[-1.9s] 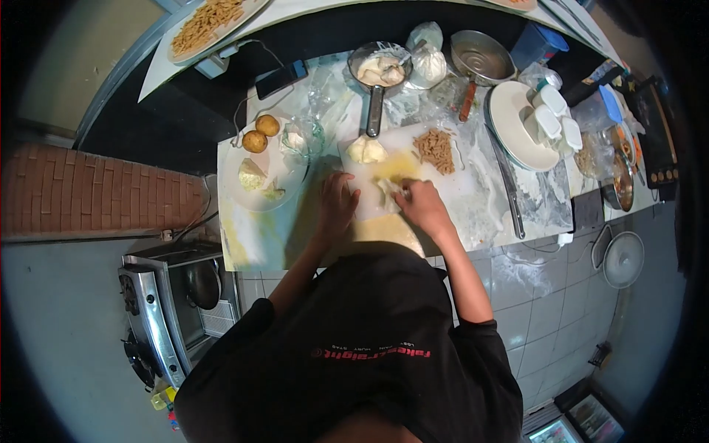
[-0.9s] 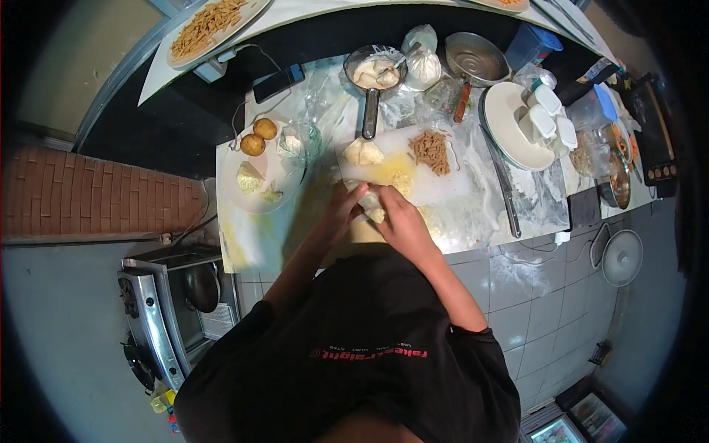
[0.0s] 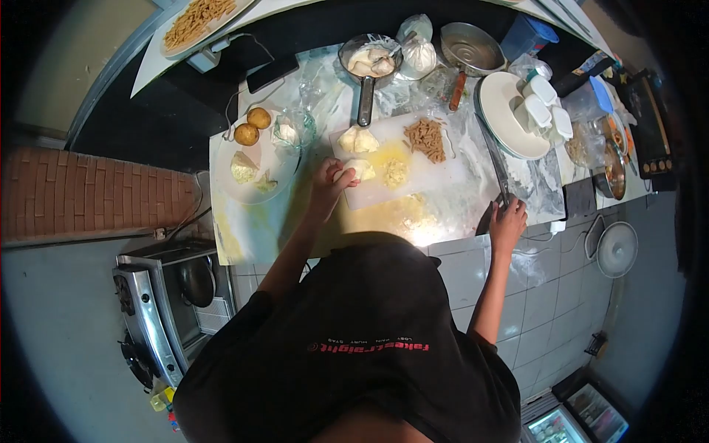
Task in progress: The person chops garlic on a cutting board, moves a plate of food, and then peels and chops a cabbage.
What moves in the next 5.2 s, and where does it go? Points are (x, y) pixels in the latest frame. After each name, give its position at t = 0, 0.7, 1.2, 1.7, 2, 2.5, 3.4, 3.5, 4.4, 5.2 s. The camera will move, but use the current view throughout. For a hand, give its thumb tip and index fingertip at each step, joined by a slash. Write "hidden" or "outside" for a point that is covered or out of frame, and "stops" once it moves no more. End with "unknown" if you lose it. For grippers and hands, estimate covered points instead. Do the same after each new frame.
long kitchen knife: (497, 168) (478, 196) (372, 207) (361, 200) (362, 200) (359, 198) (358, 191) (360, 191) (363, 199) (364, 197)
piece of cabbage leaves: (359, 169) (351, 180) (357, 181) (347, 179) (350, 181) (355, 180) (357, 180) (357, 180) (359, 180) (368, 190)
left hand: (355, 172)/(346, 164) (353, 180)/(346, 169) (355, 181)/(352, 175) (350, 184)/(348, 179) (348, 188)/(347, 184) (347, 187)/(349, 183) (348, 188)/(349, 183) (348, 188)/(349, 183) (348, 185)/(348, 181) (328, 165)/(328, 162)
right hand: (498, 203)/(512, 195) (477, 237)/(481, 232) (389, 248)/(388, 256) (379, 243)/(385, 248) (381, 245)/(389, 250) (374, 243)/(384, 247) (377, 239)/(388, 238) (378, 238)/(388, 235) (381, 240)/(394, 238) (385, 242)/(396, 239)

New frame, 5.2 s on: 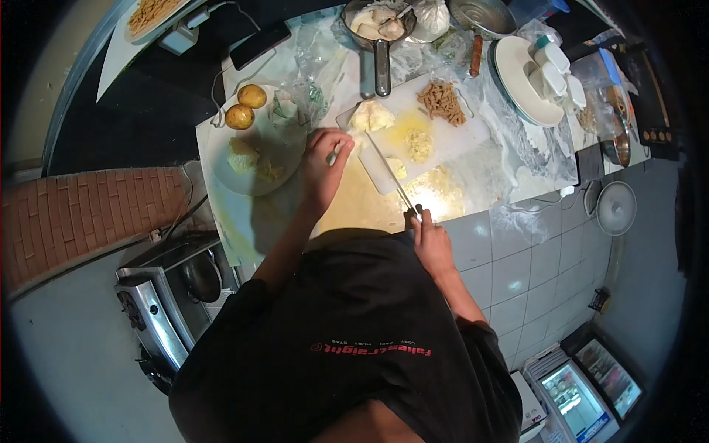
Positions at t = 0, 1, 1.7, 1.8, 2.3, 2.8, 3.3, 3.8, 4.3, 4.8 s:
long kitchen knife: (392, 177) (431, 178) (405, 176) (405, 177) (405, 181) (399, 179) (411, 175) (404, 179) (400, 179) (409, 176)
left hand: (347, 144)/(347, 140) (392, 172)/(395, 159) (387, 175)/(392, 168) stops
right hand: (413, 221)/(424, 217) (436, 228)/(438, 224) (422, 220)/(424, 228) (424, 221)/(422, 228) (420, 225)/(423, 232) (412, 218)/(422, 220) (426, 220)/(432, 224) (419, 222)/(423, 229) (414, 216)/(420, 220) (423, 218)/(425, 222)

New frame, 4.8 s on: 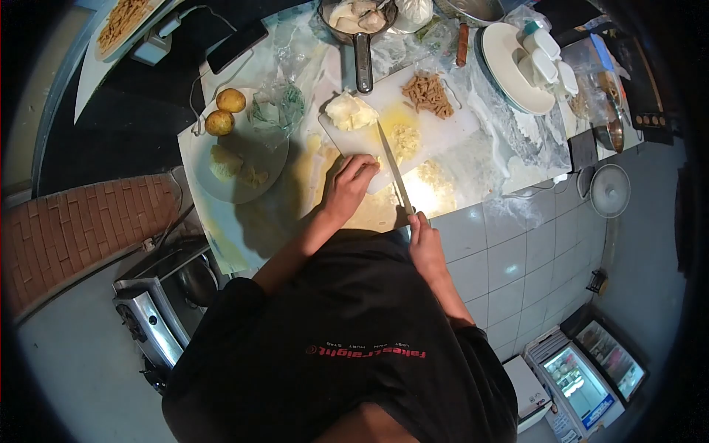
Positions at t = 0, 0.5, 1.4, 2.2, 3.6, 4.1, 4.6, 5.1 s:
left hand: (371, 174)/(376, 167) (373, 173)/(375, 167) (374, 172)/(377, 167) (378, 169)/(381, 165) (386, 172)/(385, 164) stops

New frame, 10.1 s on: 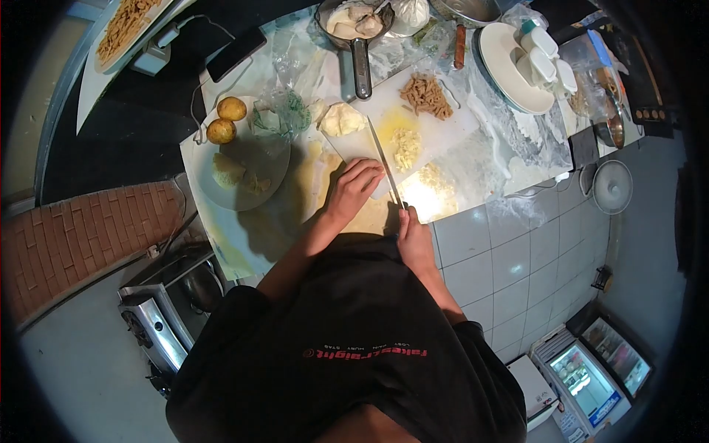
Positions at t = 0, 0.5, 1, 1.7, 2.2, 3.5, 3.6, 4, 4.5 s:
right hand: (401, 211)/(405, 215) (399, 209)/(403, 214) (398, 206)/(402, 210) (409, 205)/(415, 209) (409, 205)/(408, 210) (399, 201)/(401, 204) (401, 200)/(406, 204) stops

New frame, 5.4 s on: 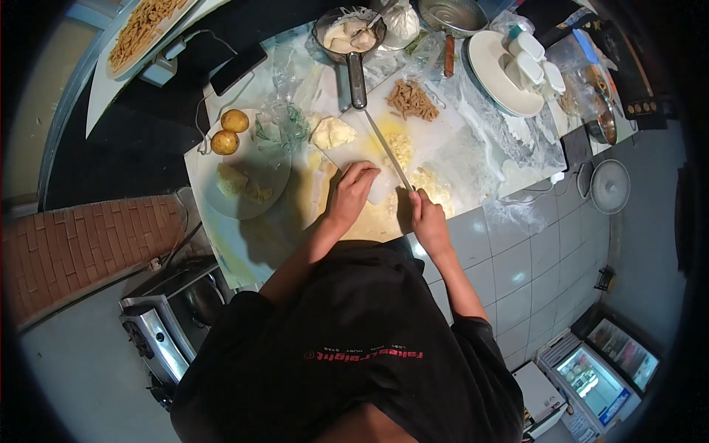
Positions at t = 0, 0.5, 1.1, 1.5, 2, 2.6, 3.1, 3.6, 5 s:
long kitchen knife: (392, 158) (390, 161) (383, 168) (377, 170) (373, 167) (387, 162) (384, 171) (384, 170) (374, 174)
right hand: (413, 193)/(417, 199) (413, 195)/(417, 199) (404, 203)/(402, 210) (396, 204)/(397, 210) (390, 202)/(394, 206) (406, 198)/(409, 207) (401, 205)/(403, 216) (400, 208)/(401, 214) (392, 210)/(402, 212)

